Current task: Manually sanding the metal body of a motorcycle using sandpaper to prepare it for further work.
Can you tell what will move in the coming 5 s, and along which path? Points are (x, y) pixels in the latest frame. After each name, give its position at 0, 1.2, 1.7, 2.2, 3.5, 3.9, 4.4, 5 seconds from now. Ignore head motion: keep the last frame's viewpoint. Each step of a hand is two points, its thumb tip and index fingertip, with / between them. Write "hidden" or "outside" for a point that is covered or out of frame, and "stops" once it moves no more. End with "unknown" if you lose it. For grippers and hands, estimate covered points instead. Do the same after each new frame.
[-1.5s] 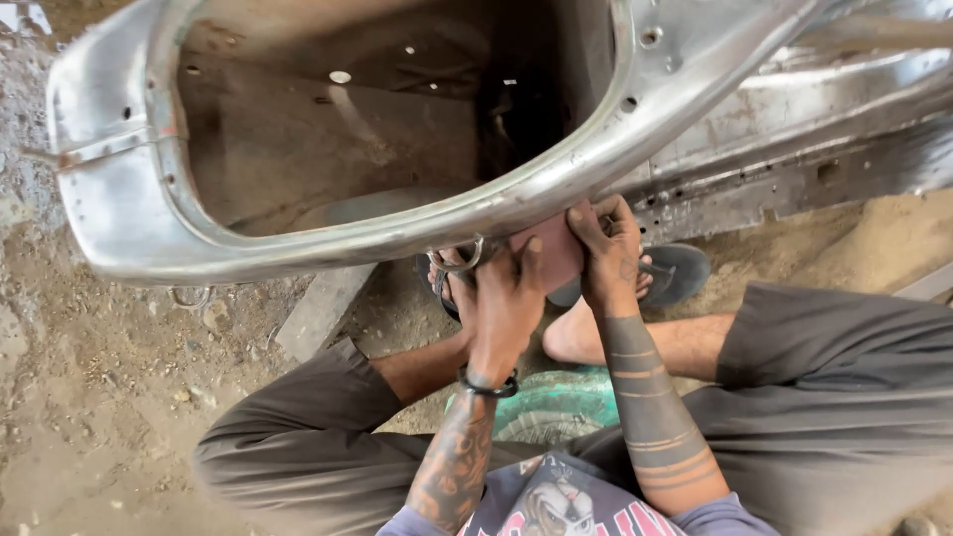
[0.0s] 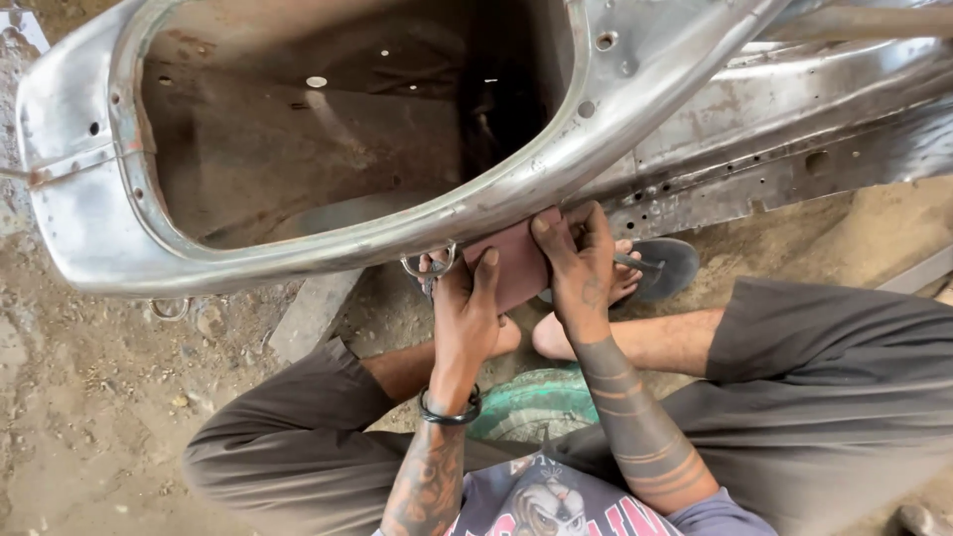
left hand: (522, 240)/(519, 280) (506, 226)/(504, 279) (523, 229)/(523, 281) (536, 220)/(531, 265) (503, 244)/(505, 287) (494, 244)/(504, 290) (495, 227)/(507, 274) (492, 249)/(498, 291)

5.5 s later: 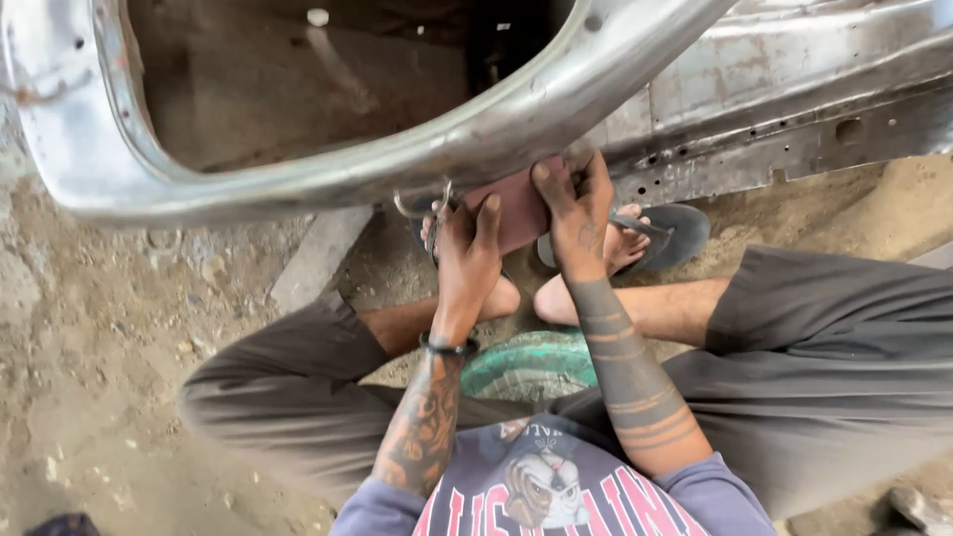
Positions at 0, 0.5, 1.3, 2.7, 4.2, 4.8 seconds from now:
reddish-brown sandpaper: (515, 208) (523, 206) (508, 233) (465, 380) (570, 153) (523, 167)
left hand: (505, 191)/(506, 235) (503, 187)/(504, 235) (491, 222)/(500, 256) (484, 388)/(478, 415) (432, 122)/(452, 138) (396, 72)/(421, 135)
right hand: (543, 166)/(559, 188) (546, 164)/(561, 185) (516, 192)/(534, 201) (466, 408)/(460, 350) (556, 139)/(570, 116) (488, 175)/(524, 139)

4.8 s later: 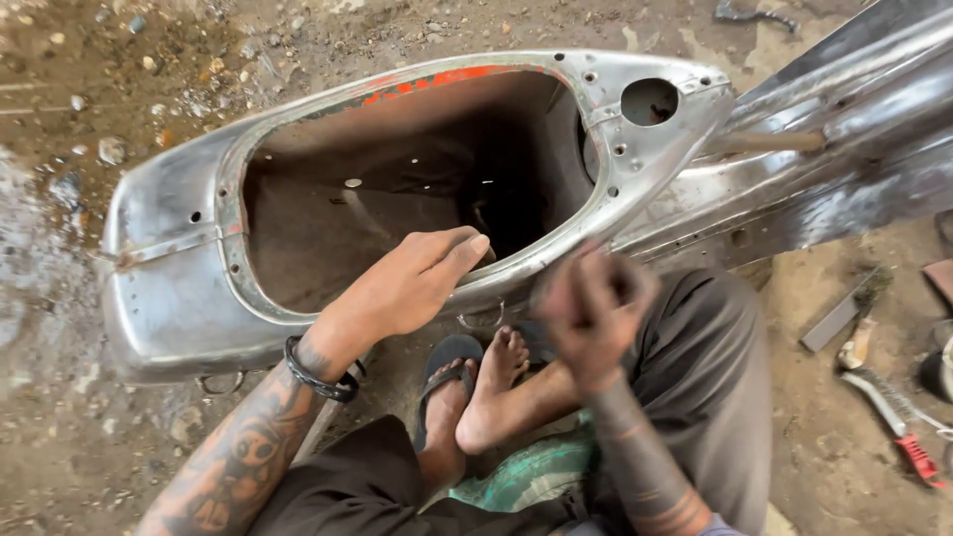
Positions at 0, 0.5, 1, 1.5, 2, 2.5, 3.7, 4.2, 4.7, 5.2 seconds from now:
reddish-brown sandpaper: (566, 287) (533, 311) (582, 272) (601, 271) (542, 297) (513, 314) (589, 278) (556, 292) (535, 304) (693, 238)
left hand: (471, 230)/(478, 271) (476, 231)/(492, 235) (476, 234)/(488, 257) (474, 236)/(487, 264) (468, 237)/(486, 258) (466, 232)/(485, 260) (470, 231)/(477, 277) (467, 231)/(482, 272) (469, 233)/(486, 265) (501, 254)/(488, 248)
right hand: (537, 296)/(564, 267) (537, 303)/(571, 267) (543, 281)/(588, 247) (529, 313)/(558, 273) (515, 320)/(544, 274) (501, 329)/(525, 286) (548, 303)/(585, 260) (525, 313)/(560, 272) (522, 313)/(555, 271) (661, 234)/(712, 202)

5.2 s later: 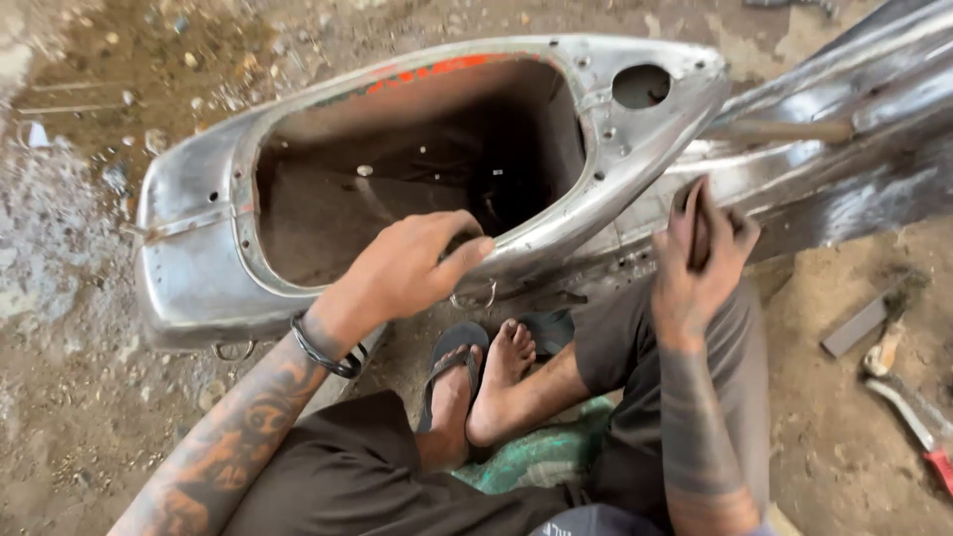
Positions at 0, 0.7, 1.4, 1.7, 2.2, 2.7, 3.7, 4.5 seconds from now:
reddish-brown sandpaper: (689, 223) (772, 256) (806, 282) (793, 301) (735, 308) (706, 303) (551, 278) (599, 252)
left hand: (490, 230)/(483, 226) (653, 168)/(636, 71) (548, 270)/(611, 233) (455, 284)/(483, 242) (251, 345)/(226, 270) (354, 304)/(332, 223) (530, 263)/(498, 230) (528, 262)/(497, 230)
right hand: (657, 219)/(711, 188) (786, 258)/(787, 221) (833, 281)/(819, 251) (821, 296)/(808, 264) (753, 304)/(747, 265) (759, 317)/(741, 267) (534, 289)/(573, 265) (567, 261)/(597, 248)

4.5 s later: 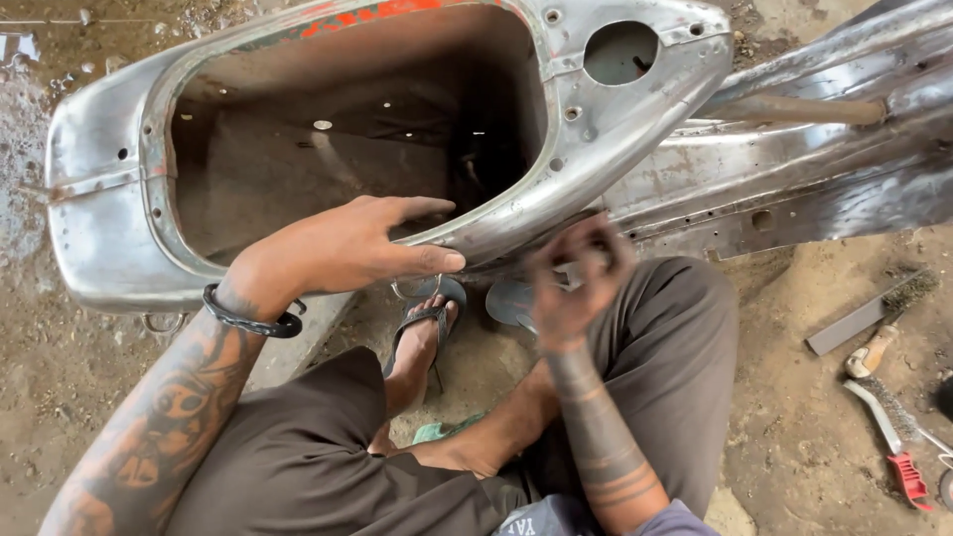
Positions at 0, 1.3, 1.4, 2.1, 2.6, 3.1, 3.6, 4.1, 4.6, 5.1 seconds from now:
reddish-brown sandpaper: (566, 241) (480, 278) (516, 266) (581, 222) (481, 272) (572, 227) (476, 276) (490, 274) (560, 236) (589, 221)
right hand: (531, 248)/(563, 237) (463, 285)/(479, 278) (484, 275)/(500, 269) (534, 243)/(547, 240) (464, 279)/(474, 275) (518, 254)/(545, 236) (462, 282)/(462, 282) (486, 278)/(492, 270) (527, 252)/(552, 227) (547, 237)/(558, 222)

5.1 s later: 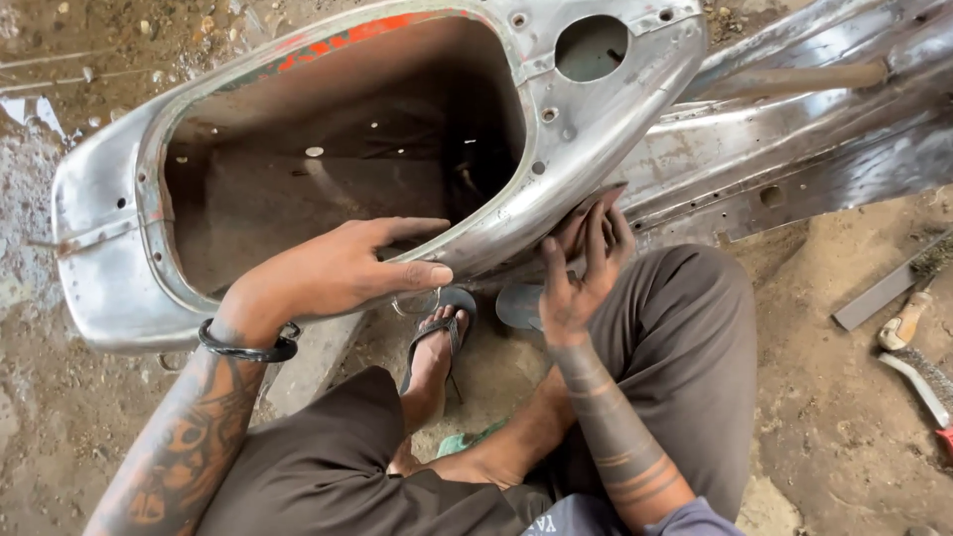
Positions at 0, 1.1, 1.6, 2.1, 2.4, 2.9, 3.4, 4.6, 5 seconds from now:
reddish-brown sandpaper: (587, 220) (571, 228) (477, 287) (506, 266) (491, 288) (521, 264) (564, 267) (533, 259) (528, 240)
left hand: (458, 272)/(443, 225) (432, 225)/(445, 225) (432, 226)/(447, 230) (433, 221)/(445, 224) (439, 207)/(449, 212) (429, 215)/(444, 213) (479, 241)/(459, 136) (511, 224)/(491, 186) (503, 226)/(485, 196)
right hand: (545, 240)/(555, 224) (514, 251)/(538, 235) (472, 299)/(471, 287) (512, 271)/(523, 254) (515, 273)/(522, 264) (524, 262)/(535, 248) (551, 267)/(596, 239) (542, 236)/(545, 206) (521, 225)/(531, 208)

